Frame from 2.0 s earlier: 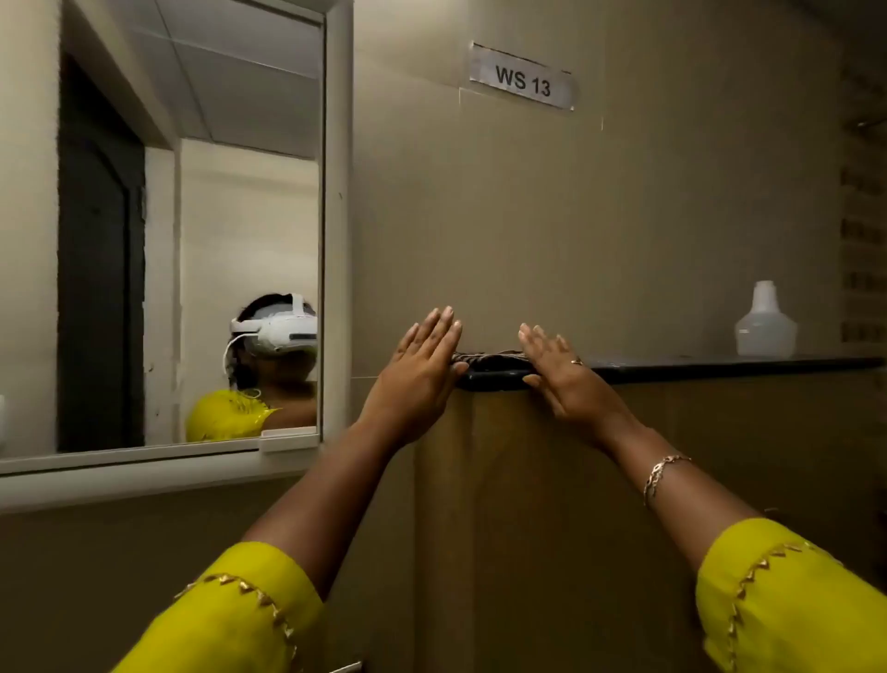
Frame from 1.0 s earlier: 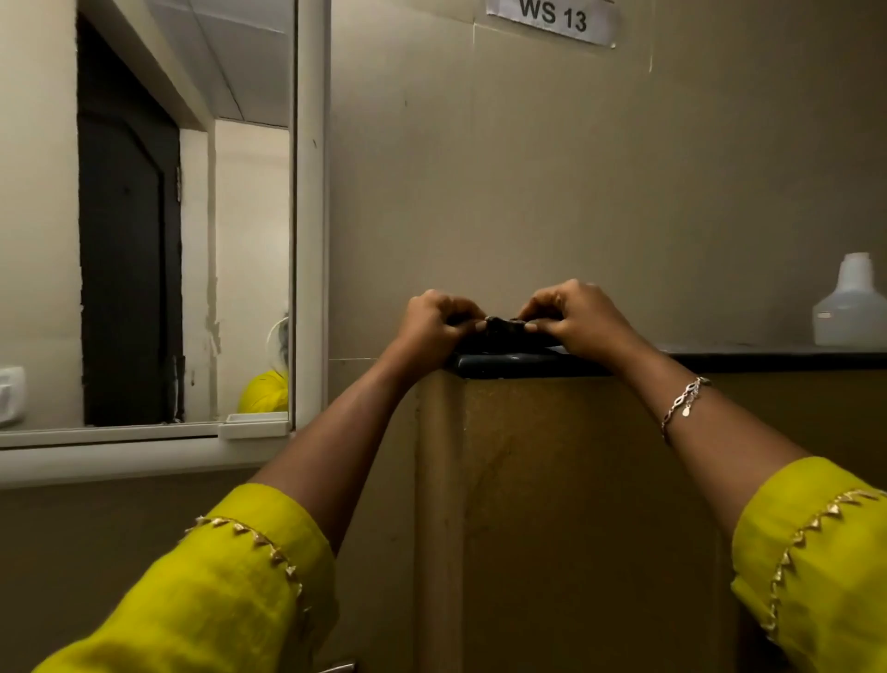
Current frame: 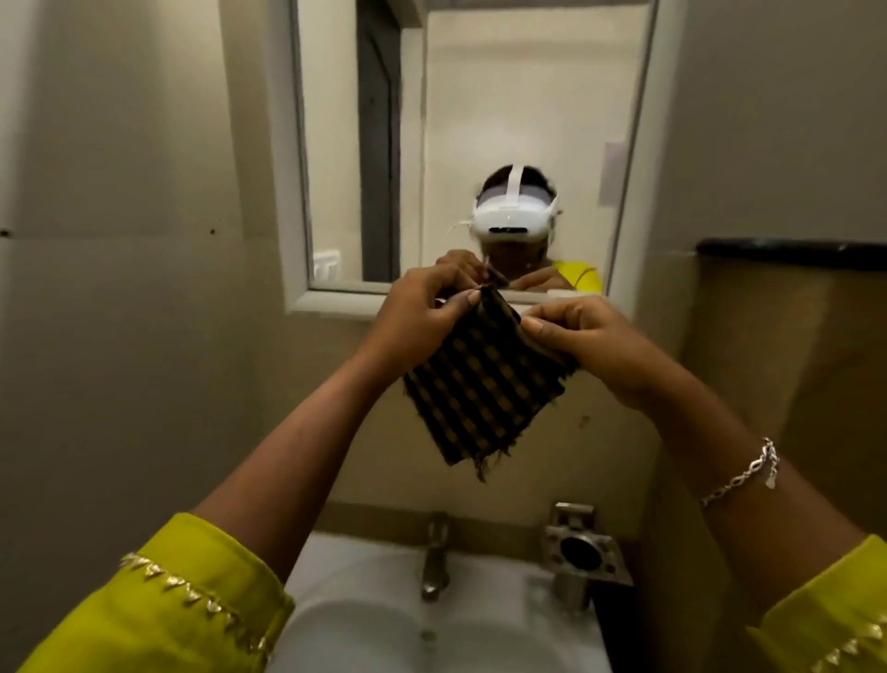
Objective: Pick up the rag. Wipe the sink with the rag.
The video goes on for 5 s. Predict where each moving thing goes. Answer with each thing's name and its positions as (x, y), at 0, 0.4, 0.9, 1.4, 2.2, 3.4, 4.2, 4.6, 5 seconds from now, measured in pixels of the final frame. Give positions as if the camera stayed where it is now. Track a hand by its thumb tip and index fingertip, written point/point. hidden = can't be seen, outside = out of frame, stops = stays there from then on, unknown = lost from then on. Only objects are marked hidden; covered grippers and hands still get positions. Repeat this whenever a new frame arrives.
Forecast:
dark checkered rag: (485, 377) (381, 517) outside (387, 569) (387, 580) (291, 575) (400, 591) (308, 580) (300, 597)
left hand: (479, 289)/(485, 300) (396, 430)/(399, 441) (279, 644)/(256, 617) outside outside outside/(220, 666) outside/(220, 672) outside/(219, 669) outside
right hand: (519, 322)/(506, 338) (380, 511)/(381, 494) (371, 669)/(365, 656) (384, 559)/(383, 534) (357, 593)/(384, 559) (249, 603)/(259, 577) (366, 610)/(392, 580) (262, 605)/(281, 580) (259, 602)/(270, 569)

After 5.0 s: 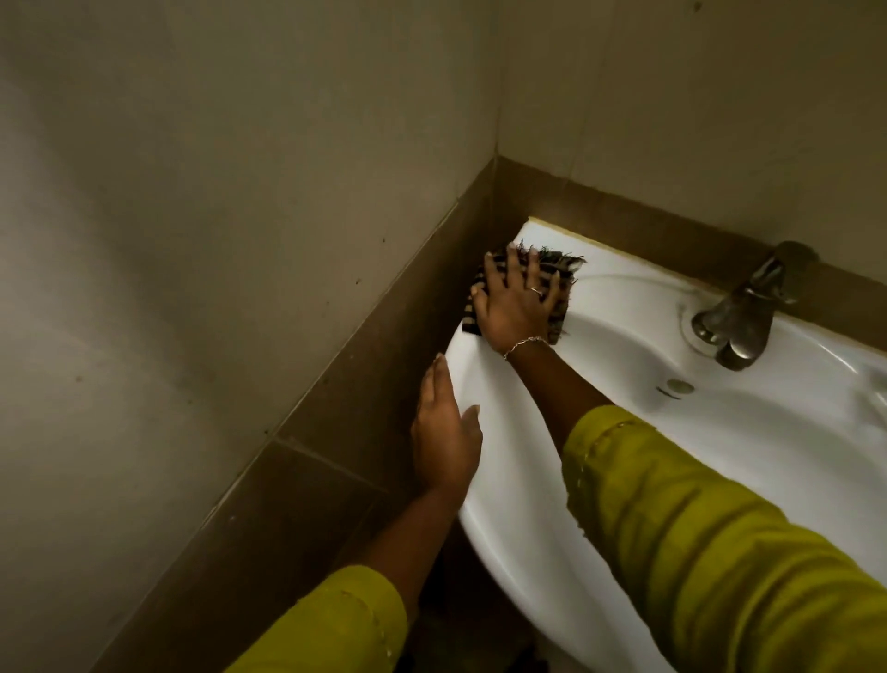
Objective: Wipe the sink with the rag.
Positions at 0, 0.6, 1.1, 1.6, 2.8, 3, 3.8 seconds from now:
dark checkered rag: (520, 291) (492, 332) (469, 390) (491, 482) outside outside outside
left hand: (471, 395)/(434, 350) (408, 360)/(426, 358) (462, 387)/(439, 352) (504, 476)/(469, 403) (544, 534)/(505, 507) (550, 545)/(516, 515) (595, 570)/(531, 513)
right hand: (478, 285)/(488, 252) (440, 342)/(471, 289) (427, 402)/(437, 349) (453, 488)/(455, 433) outside/(649, 644) outside/(701, 664) outside

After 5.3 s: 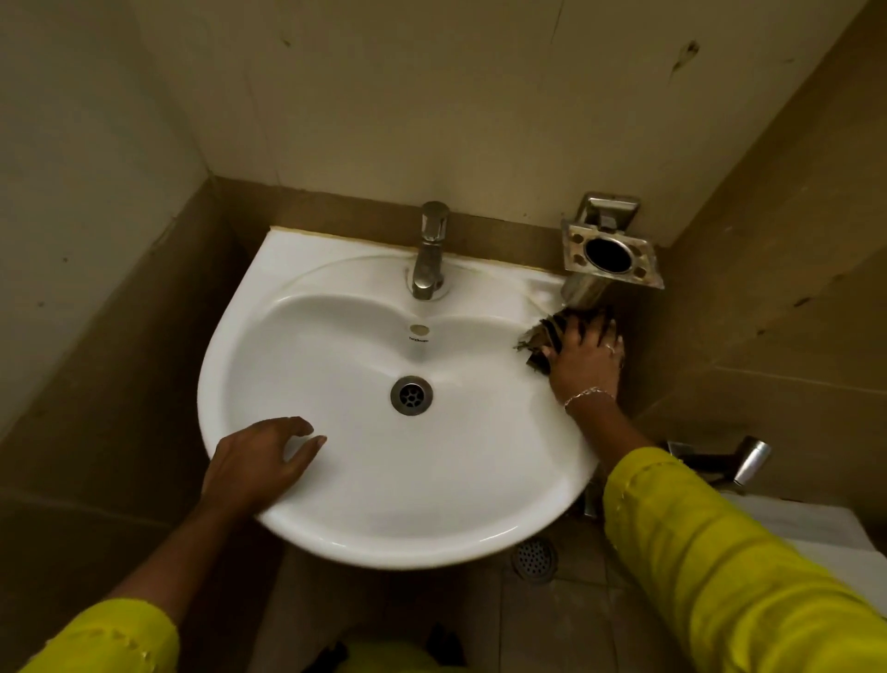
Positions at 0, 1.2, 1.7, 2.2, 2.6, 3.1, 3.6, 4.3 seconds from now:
dark checkered rag: (568, 337) (488, 285) (424, 316) (374, 286) (325, 283) (251, 330) (246, 370) (293, 502)
left hand: (323, 432)/(310, 427) (324, 438)/(305, 430) (311, 425)/(295, 419) (304, 419)/(289, 400) (281, 396)/(259, 369) (230, 389)/(190, 374) (206, 384)/(199, 352) (305, 417)/(298, 402)
right hand: (548, 348)/(576, 314) (448, 286)/(472, 258) (389, 366)/(403, 322) (353, 283)/(370, 253) (291, 288)/(304, 252) (216, 321)/(256, 282) (212, 368)/(248, 328) (235, 487)/(258, 447)

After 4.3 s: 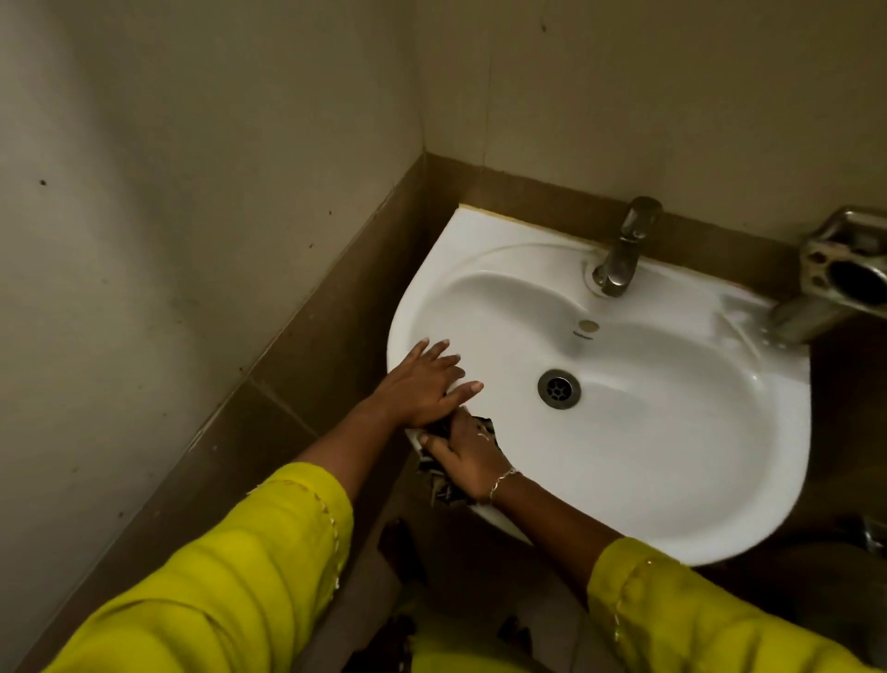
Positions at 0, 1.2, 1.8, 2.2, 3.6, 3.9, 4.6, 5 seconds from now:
dark checkered rag: (455, 458) (727, 497) (668, 341) (613, 327) (507, 473) (462, 419) (506, 314) (549, 331)
left hand: (477, 385)/(463, 370) (496, 413)/(467, 380) (505, 405)/(471, 383) (504, 405)/(470, 382) (499, 390)/(471, 365) (488, 375)/(471, 347) stops
right hand: (415, 431)/(428, 402) (699, 500)/(669, 483) (690, 371)/(655, 359) (641, 329)/(606, 338) (503, 513)/(501, 476) (435, 408)/(430, 391) (478, 346)/(477, 300) (525, 371)/(524, 323)

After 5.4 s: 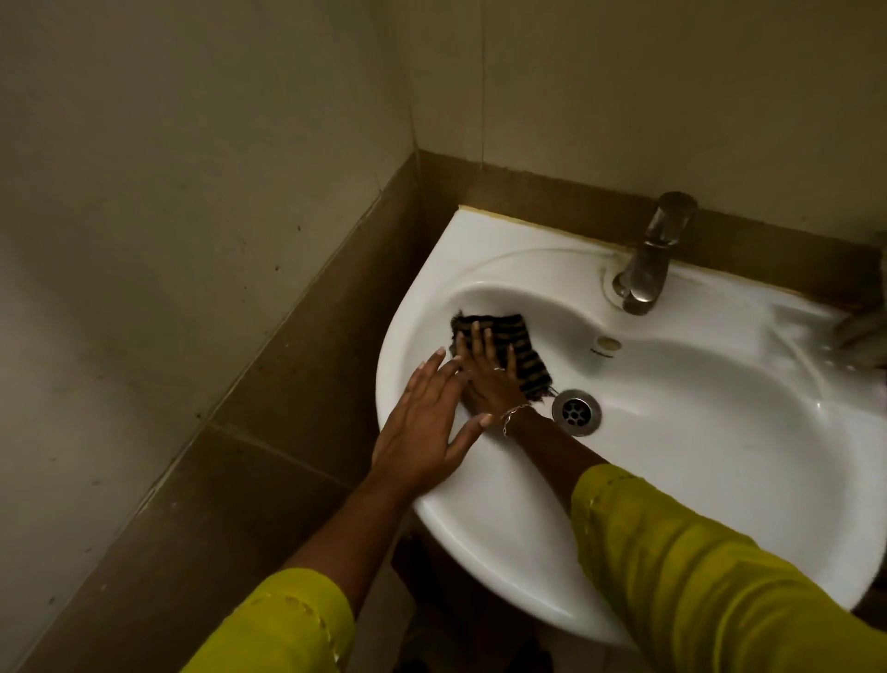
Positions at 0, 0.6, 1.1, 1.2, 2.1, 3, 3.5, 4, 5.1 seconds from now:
dark checkered rag: (499, 355) (474, 368) (481, 452) (485, 463) (702, 546) (654, 351) (702, 388) (673, 522) (513, 337)
left hand: (488, 408)/(471, 366) (485, 403)/(466, 357) (482, 405)/(466, 366) (482, 406)/(467, 368) (489, 421)/(462, 385) (499, 426)/(464, 388) (492, 427)/(462, 388) (493, 428)/(464, 388) (489, 413)/(467, 369)
right hand: (448, 372)/(459, 332) (430, 367)/(452, 337) (416, 461)/(444, 415) (432, 471)/(439, 424) (700, 556)/(667, 514) (701, 363)/(644, 360) (692, 415)/(676, 388) (730, 530)/(690, 484) (507, 388)/(492, 344)

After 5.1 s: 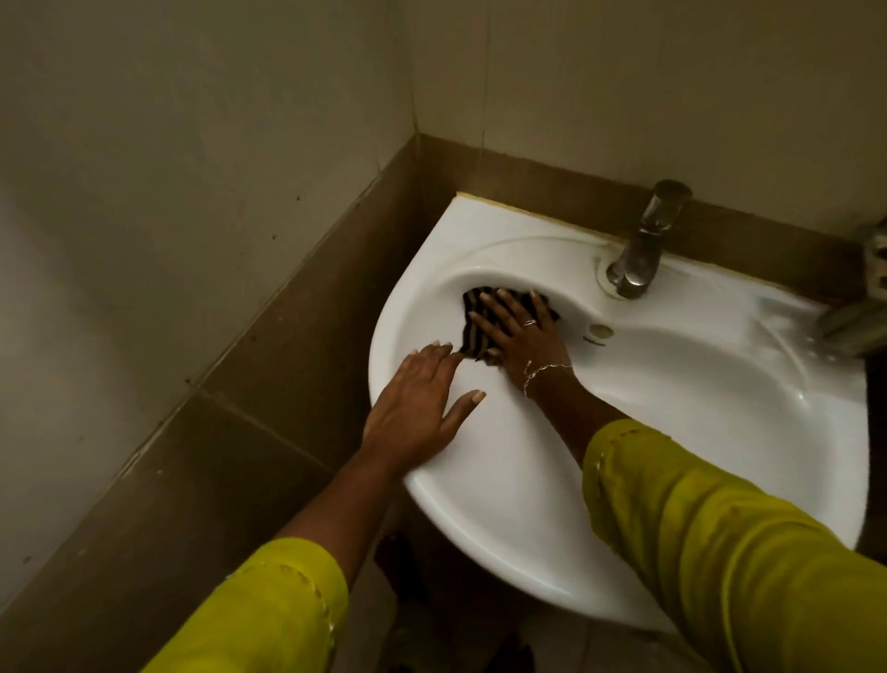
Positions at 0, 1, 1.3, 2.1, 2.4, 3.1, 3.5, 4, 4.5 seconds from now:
dark checkered rag: (506, 325) (500, 362) (504, 366) (552, 471) (628, 476) (637, 393) (648, 416) (563, 457) (538, 321)
left hand: (482, 391)/(461, 350) (485, 401)/(463, 357) (485, 399)/(463, 358) (485, 410)/(461, 365) (486, 409)/(459, 369) (494, 411)/(461, 367) (488, 409)/(461, 366) (485, 391)/(456, 378) (480, 387)/(453, 383)
right hand: (499, 375)/(486, 331) (467, 375)/(475, 342) (464, 366)/(485, 330) (513, 495)/(509, 445) (607, 516)/(569, 457) (629, 428)/(627, 416) (599, 439)/(598, 410) (569, 427)/(552, 430) (554, 367)/(533, 348)

